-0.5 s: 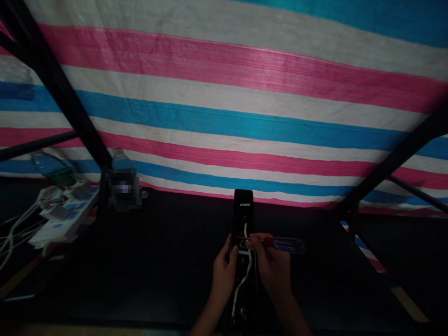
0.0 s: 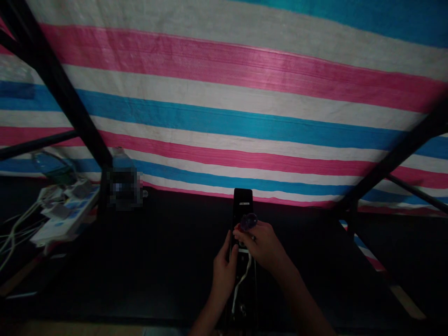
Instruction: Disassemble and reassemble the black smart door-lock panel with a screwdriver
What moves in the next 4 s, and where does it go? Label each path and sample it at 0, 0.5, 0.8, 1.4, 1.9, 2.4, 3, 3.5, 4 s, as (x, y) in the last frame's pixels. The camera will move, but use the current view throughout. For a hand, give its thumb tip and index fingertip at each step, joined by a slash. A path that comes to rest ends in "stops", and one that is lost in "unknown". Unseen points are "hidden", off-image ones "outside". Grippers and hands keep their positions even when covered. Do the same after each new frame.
screwdriver with purple and red handle: (245, 228) (241, 223) (239, 233) (246, 227) (244, 220) (228, 241) (300, 239) (291, 253) (289, 257)
left hand: (237, 245)/(233, 232) (238, 245)/(233, 232) (237, 245)/(235, 234) (236, 245)/(233, 233) (236, 245)/(234, 234) (238, 249)/(238, 242) (178, 241)/(178, 235) (179, 244)/(182, 241) (177, 242)/(179, 242)
right hand: (236, 231)/(232, 237) (235, 228)/(230, 236) (236, 236)/(228, 236) (234, 231)/(233, 232) (235, 229)/(231, 226) (234, 238)/(226, 237) (296, 247)/(295, 252) (289, 258)/(290, 262) (289, 261)/(290, 263)

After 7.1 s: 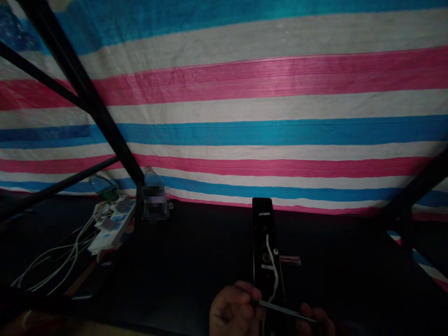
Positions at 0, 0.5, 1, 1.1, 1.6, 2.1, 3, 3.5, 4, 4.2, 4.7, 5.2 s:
screwdriver with purple and red handle: hidden hidden (301, 282) (331, 253) (299, 186) (293, 186) (272, 180) (274, 180) (279, 182) (279, 179) (282, 182) (300, 190)

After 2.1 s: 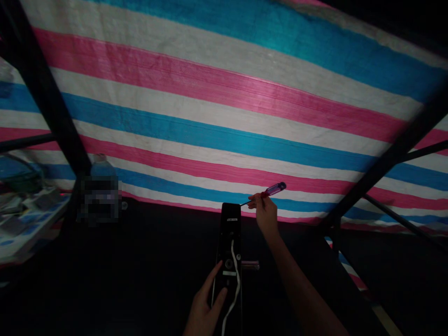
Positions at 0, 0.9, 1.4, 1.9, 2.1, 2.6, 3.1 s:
screwdriver with purple and red handle: (262, 196) (245, 188) (247, 188) (251, 190) (252, 188) (254, 191) (268, 200)
right hand: (258, 193)/(252, 199) (239, 191)/(240, 192) (240, 191)/(241, 192) (241, 191)/(244, 193) (245, 191)/(244, 191) (247, 193)/(246, 194) (259, 199)/(258, 202)

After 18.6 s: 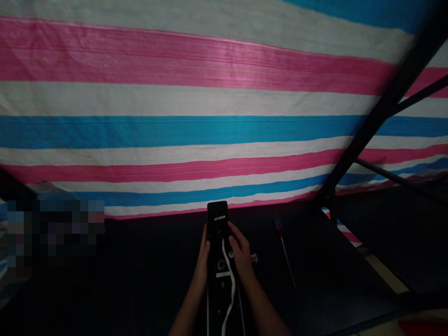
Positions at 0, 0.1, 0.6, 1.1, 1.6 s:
left hand: (209, 237)/(206, 224) (209, 238)/(206, 225) (207, 241)/(213, 234) (208, 242)/(208, 231) (211, 248)/(207, 230)

